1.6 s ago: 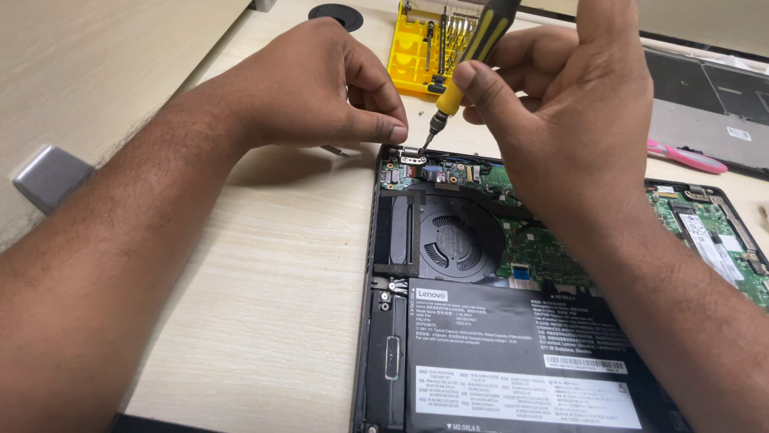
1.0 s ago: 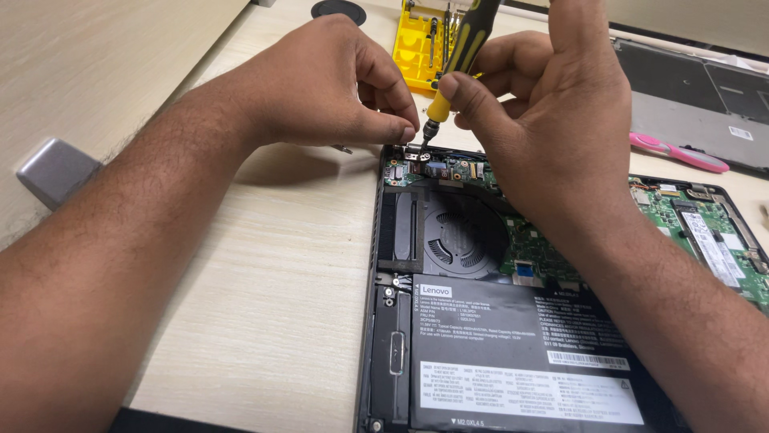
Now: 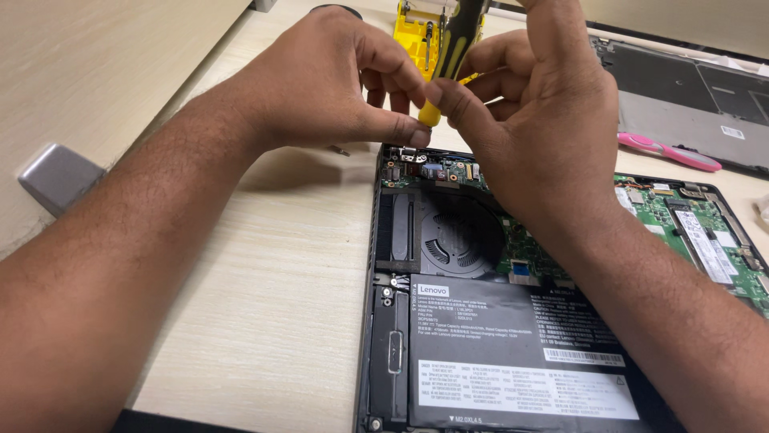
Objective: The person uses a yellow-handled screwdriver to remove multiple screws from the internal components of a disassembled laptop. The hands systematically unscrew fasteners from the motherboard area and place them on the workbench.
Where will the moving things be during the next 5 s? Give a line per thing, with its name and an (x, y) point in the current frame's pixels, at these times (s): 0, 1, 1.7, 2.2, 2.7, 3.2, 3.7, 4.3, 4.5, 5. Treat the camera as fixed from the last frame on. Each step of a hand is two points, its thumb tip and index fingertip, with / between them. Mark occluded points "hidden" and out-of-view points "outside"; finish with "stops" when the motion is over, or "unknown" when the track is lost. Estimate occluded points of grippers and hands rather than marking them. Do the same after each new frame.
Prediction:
left hand: (422, 145)/(415, 108) (458, 97)/(477, 45) (470, 115)/(480, 14) (454, 80)/(472, 2) (473, 112)/(465, 6) (465, 90)/(466, 19) (465, 76)/(476, 4) (464, 100)/(474, 8) (474, 121)/(450, 20) (457, 58)/(464, 12)
right hand: (436, 84)/outside (511, 29)/(493, 16) (520, 33)/outside (540, 45)/outside (538, 44)/outside (541, 49)/outside (537, 43)/outside (539, 51)/outside stops

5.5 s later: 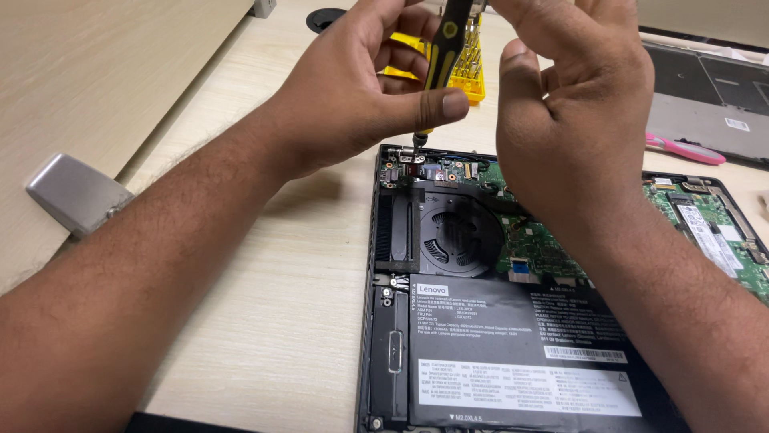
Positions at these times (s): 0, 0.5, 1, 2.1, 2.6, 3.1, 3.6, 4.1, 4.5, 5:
yellow and black screwdriver: (442, 64) (442, 65) (446, 61) (555, 61) (544, 70) (542, 71) (553, 56) (553, 49) (554, 47) (557, 40)
small metal screw: (453, 116) (453, 116) (453, 116) (453, 116) (453, 116) (456, 117) (445, 98) (445, 93) (445, 97) (446, 80)
left hand: (461, 113)/(449, 17) (455, 107)/(451, 19) (463, 92)/(455, 8) outside/(365, 9) outside (391, 2)/outside (440, 117)/(432, 89) (440, 102)/(428, 96) (441, 100)/(428, 92) (444, 89)/(436, 86)
right hand: (525, 47)/outside (526, 54)/outside (507, 49)/outside (573, 27)/(610, 17) (561, 44)/(588, 36) (562, 46)/(589, 36) (593, 12)/(610, 5) (595, 6)/outside (592, 3)/outside outside

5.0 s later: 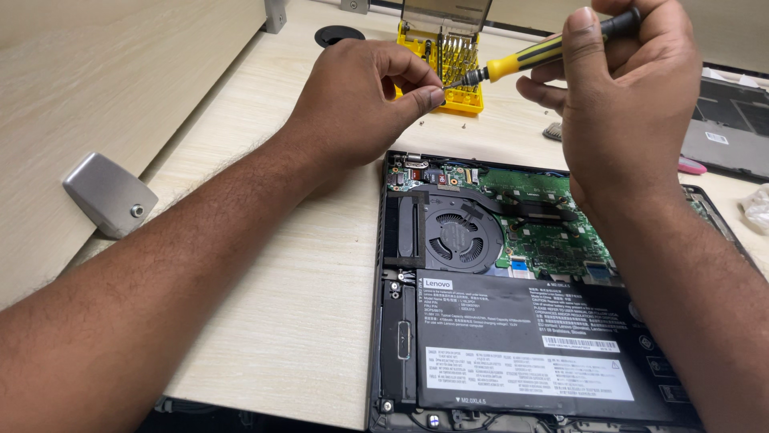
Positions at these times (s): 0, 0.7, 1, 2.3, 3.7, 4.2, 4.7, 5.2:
yellow and black screwdriver: (541, 53) (553, 34) (554, 26) outside outside outside outside outside
small metal screw: (443, 88) (457, 94) (466, 98) (753, 182) (764, 206) (749, 204) (765, 206) hidden
left hand: (440, 96)/(432, 94) (451, 103)/(441, 100) (459, 110)/(449, 110) (651, 169)/(620, 169) (714, 157)/(684, 158) outside outside outside
right hand: (582, 13)/(593, 10) (593, 10)/outside (583, 18)/outside outside outside outside outside outside

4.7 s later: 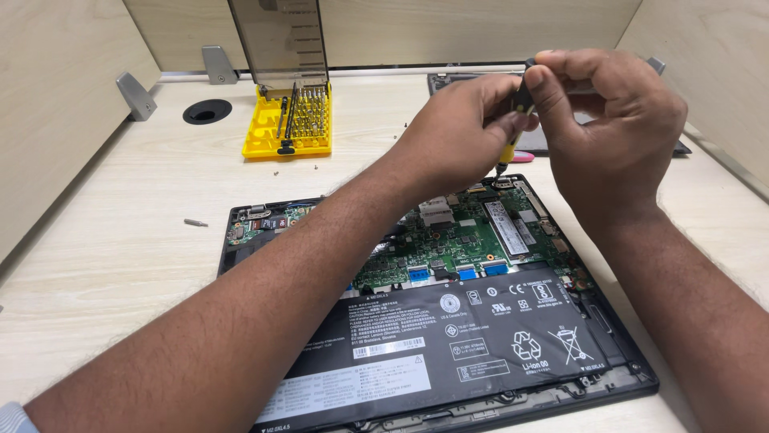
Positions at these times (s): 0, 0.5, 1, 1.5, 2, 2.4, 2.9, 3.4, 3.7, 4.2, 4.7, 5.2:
left hand: (533, 114)/(538, 106) (521, 125)/(526, 115) (531, 122)/(536, 99) (547, 141)/(523, 81) (523, 148)/(501, 112) (536, 142)/(508, 91) (523, 137)/(508, 113) (513, 133)/(513, 96) (531, 156)/(509, 120) (534, 148)/(505, 115) (543, 144)/(510, 99) (526, 132)/(493, 79)
right hand: (540, 74)/(550, 77) (534, 68)/(556, 92) (530, 69)/(546, 92) (532, 68)/(547, 91) (533, 70)/(545, 91) (533, 68)/(542, 91) (538, 74)/(540, 90) (543, 76)/(548, 92) (541, 77)/(549, 91) (532, 80)/(543, 96) (531, 77)/(540, 92) (537, 76)/(540, 89)

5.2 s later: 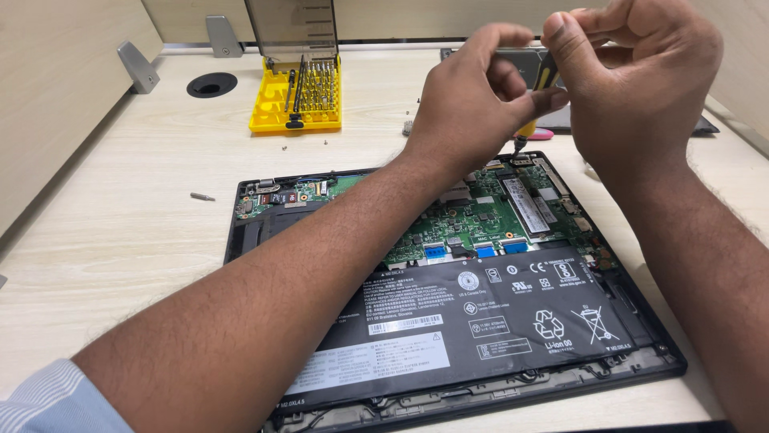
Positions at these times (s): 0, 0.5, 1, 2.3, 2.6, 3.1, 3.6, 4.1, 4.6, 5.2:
yellow and black screwdriver: (541, 89) (540, 89) (540, 94) (545, 92) (543, 89) (542, 89) (540, 94) (541, 93) (542, 92) (523, 88)
left hand: (553, 103)/(520, 45) (567, 104)/(539, 75) (553, 123)/(527, 96) (547, 97)/(551, 98) (556, 105)/(542, 92) (551, 105)/(532, 97) (559, 101)/(528, 90) (556, 103)/(537, 93) (546, 114)/(531, 97) (271, 150)/(261, 149)
right hand: (573, 37)/(575, 53) (573, 39)/(572, 54) (573, 40)/(580, 58) (577, 34)/(584, 54) (575, 35)/(579, 55) (578, 39)/(577, 53) (574, 41)/(570, 54) (578, 38)/(569, 48) (551, 46)/(587, 36) (519, 77)/(560, 18)

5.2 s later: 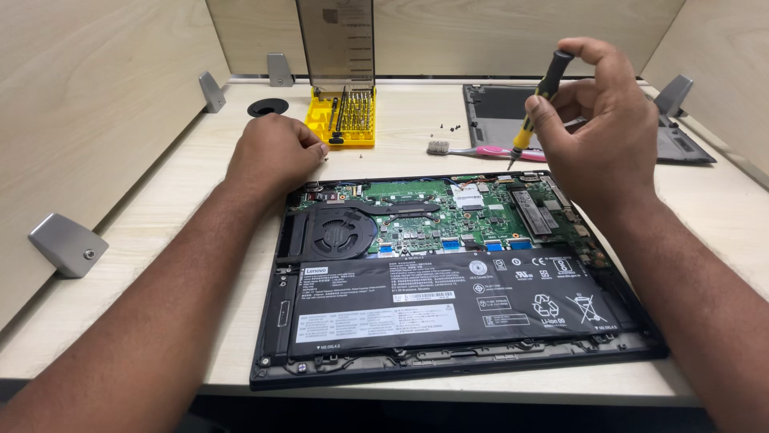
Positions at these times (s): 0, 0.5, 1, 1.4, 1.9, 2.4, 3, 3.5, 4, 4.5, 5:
yellow and black screwdriver: (537, 108) (525, 120) (518, 121) (406, 127) (375, 135) (376, 134) (467, 117) (494, 127) (487, 127) stops
small metal screw: (326, 159) (326, 159) (326, 159) (326, 159) (326, 159) (332, 155) (403, 139) (427, 156) (424, 156) stops
left hand: (324, 154)/(316, 152) (331, 157)/(324, 152) (307, 131)/(305, 137) (311, 152)/(310, 151) (317, 160)/(311, 156) (320, 159)/(311, 157) (386, 157)/(378, 149) (418, 172)/(406, 161) (417, 167)/(409, 163) stops
right hand: (535, 100)/(567, 55) (539, 106)/(574, 79) (547, 97)/(566, 79) (436, 109)/(450, 103) (394, 116)/(410, 114) (397, 116)/(408, 118) (514, 91)/(498, 101) (534, 101)/(526, 108) (528, 99)/(520, 106) (528, 98)/(513, 109) (528, 96)/(511, 108)

